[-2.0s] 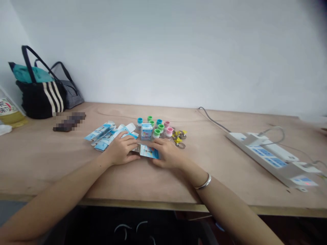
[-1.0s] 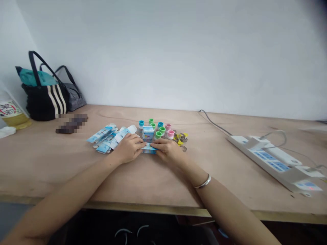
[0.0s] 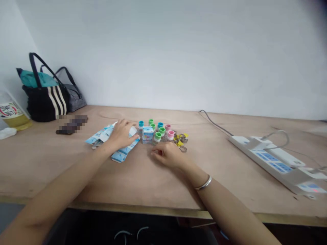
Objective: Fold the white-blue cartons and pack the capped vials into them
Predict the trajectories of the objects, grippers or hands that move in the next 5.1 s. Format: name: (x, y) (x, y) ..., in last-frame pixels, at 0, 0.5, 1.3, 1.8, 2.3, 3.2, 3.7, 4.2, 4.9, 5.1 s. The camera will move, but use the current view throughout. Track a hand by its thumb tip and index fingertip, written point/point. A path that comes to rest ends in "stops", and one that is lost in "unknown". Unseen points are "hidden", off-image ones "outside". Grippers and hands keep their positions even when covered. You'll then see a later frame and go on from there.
white-blue carton: (148, 135) (146, 138) (144, 151) (145, 150) (143, 152) (142, 152) (141, 154) (140, 155) (150, 154) (149, 155)
pink-capped vial: hidden hidden hidden hidden hidden (160, 148) (162, 141) (156, 137) stops
yellow tool with key ring: hidden hidden hidden hidden hidden (155, 161) (155, 161) (154, 162) (178, 149) (179, 149)
left hand: (136, 134)/(135, 124) (147, 138)/(148, 129) (144, 152)/(139, 142) (144, 154)/(139, 144) (144, 155)/(145, 140) (149, 158)/(150, 141) (145, 160)/(147, 146) (140, 159)/(142, 149) (147, 161)/(150, 151) (148, 166)/(149, 149)
right hand: (153, 154)/(152, 153) (152, 151)/(154, 148) (143, 149)/(144, 146) (150, 132)/(149, 130) (148, 144)/(151, 146) (166, 143)/(170, 146) (163, 137)/(165, 141) (162, 163)/(162, 160) (173, 143)/(179, 145) (154, 149)/(161, 146)

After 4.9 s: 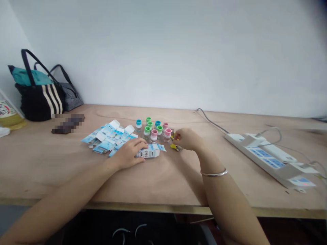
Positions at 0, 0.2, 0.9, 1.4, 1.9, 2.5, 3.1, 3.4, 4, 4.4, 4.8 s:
white-blue carton: (147, 152) (146, 152) (144, 150) (143, 154) (146, 150) (127, 135) (102, 132) stops
white-blue carton: hidden hidden hidden hidden hidden hidden hidden (121, 136) (122, 133) (124, 138) (126, 127)
left hand: (144, 158)/(147, 149) (145, 164)/(147, 146) (131, 147)/(141, 142) (138, 158)/(142, 156) (142, 144)/(145, 142) (122, 129)/(124, 125) (121, 134)/(114, 130) (130, 147)/(128, 147) (122, 133)/(127, 128) (132, 149)/(134, 146) (120, 131)/(119, 124)
right hand: (170, 141)/(177, 143) (152, 147)/(158, 143) (146, 157)/(151, 150) (149, 162)/(145, 157) (152, 144)/(152, 145) (152, 143)/(153, 133) (149, 152)/(150, 150) (148, 155)/(149, 153) (149, 155)/(148, 152) (146, 155)/(146, 145) (147, 149)/(149, 128)

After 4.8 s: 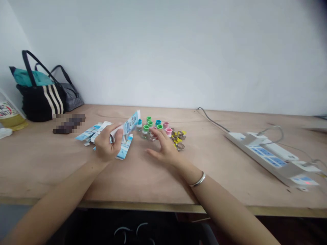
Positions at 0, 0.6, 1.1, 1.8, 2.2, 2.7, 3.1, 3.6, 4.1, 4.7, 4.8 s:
white-blue carton: (101, 131) (101, 131) (101, 131) (101, 131) (101, 131) (101, 131) (102, 131) (104, 131) (105, 131) (150, 155) (150, 156)
white-blue carton: (127, 127) (149, 147) (149, 148) (148, 150) (149, 145) (146, 144) (129, 117) (131, 119) stops
left hand: (120, 131)/(120, 124) (136, 145)/(140, 141) (136, 153)/(141, 146) (141, 156)/(144, 143) (140, 155)/(144, 142) (144, 152)/(143, 133) (130, 124)/(126, 113) (129, 130)/(124, 121) (108, 134)/(112, 123) (141, 164)/(151, 163) (144, 164)/(149, 156)
right hand: (148, 148)/(150, 128) (148, 158)/(147, 137) (146, 158)/(145, 143) (144, 159)/(142, 141) (154, 153)/(152, 131) (144, 148)/(149, 132) (146, 149)/(147, 138) (147, 151)/(146, 145) (146, 158)/(144, 152) (153, 163)/(150, 141) (152, 170)/(147, 148)

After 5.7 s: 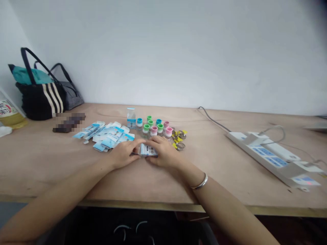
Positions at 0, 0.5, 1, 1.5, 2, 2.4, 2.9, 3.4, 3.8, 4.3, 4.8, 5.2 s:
white-blue carton: hidden hidden hidden hidden hidden hidden hidden hidden hidden hidden (111, 122) (142, 149)
white-blue carton: (148, 150) (152, 153) (152, 152) (150, 149) (149, 152) (150, 151) (148, 152) (144, 144) (133, 119) (134, 124) stops
left hand: (139, 155)/(144, 143) (135, 152)/(135, 155) (139, 152)/(139, 150) (127, 152)/(137, 144) (135, 152)/(142, 147) (138, 153)/(145, 140) (143, 159)/(148, 140) (140, 150)/(143, 136) (134, 129)/(130, 118) (126, 137)/(121, 124) (105, 129)/(112, 119) (138, 146)/(140, 138)
right hand: (149, 158)/(142, 143) (154, 159)/(151, 148) (151, 161)/(148, 148) (148, 158)/(149, 147) (148, 160)/(147, 148) (148, 159)/(143, 144) (149, 161)/(143, 142) (148, 143)/(151, 130) (145, 152)/(146, 141) (144, 156)/(144, 146) (144, 155)/(143, 146) (146, 162)/(144, 135)

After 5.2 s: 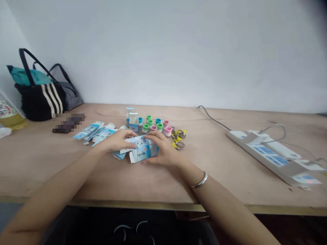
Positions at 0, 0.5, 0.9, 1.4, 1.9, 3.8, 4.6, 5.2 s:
white-blue carton: (142, 149) (145, 153) (146, 149) (147, 148) (149, 147) (119, 113) (122, 118) (122, 118)
left hand: (137, 145)/(139, 137) (137, 162)/(143, 144) (136, 152)/(140, 143) (136, 150)/(138, 147) (133, 150)/(134, 140) (119, 122)/(115, 115) (128, 133)/(121, 133) (115, 133)/(110, 128)
right hand: (146, 162)/(144, 135) (146, 163)/(141, 142) (147, 158)/(146, 141) (147, 155)/(149, 144) (149, 154)/(152, 142) (146, 155)/(145, 146) (145, 157)/(143, 149) (145, 154)/(144, 145)

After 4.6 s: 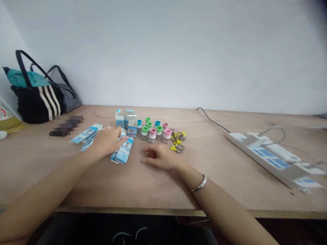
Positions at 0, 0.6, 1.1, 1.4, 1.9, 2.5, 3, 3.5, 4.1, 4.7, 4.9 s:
white-blue carton: (113, 138) (115, 140) (146, 147) (148, 153) (147, 151) (147, 151) (147, 152) (145, 152) (145, 153) (115, 125) (121, 126)
left hand: (126, 136)/(119, 136) (113, 136)/(108, 131) (131, 148)/(133, 149) (135, 161)/(132, 159) (134, 153)/(135, 150) (131, 148)/(133, 142) (138, 152)/(138, 144) (138, 158)/(142, 142) (127, 144)/(130, 142) (119, 132)/(116, 121) (124, 132)/(122, 122)
right hand: (144, 161)/(142, 152) (144, 158)/(143, 148) (147, 157)/(148, 138) (151, 158)/(145, 142) (149, 160)/(146, 147) (149, 161)/(148, 147) (149, 161)/(147, 148) (147, 160)/(145, 143) (148, 159)/(144, 146) (146, 157)/(145, 137) (146, 158)/(145, 136)

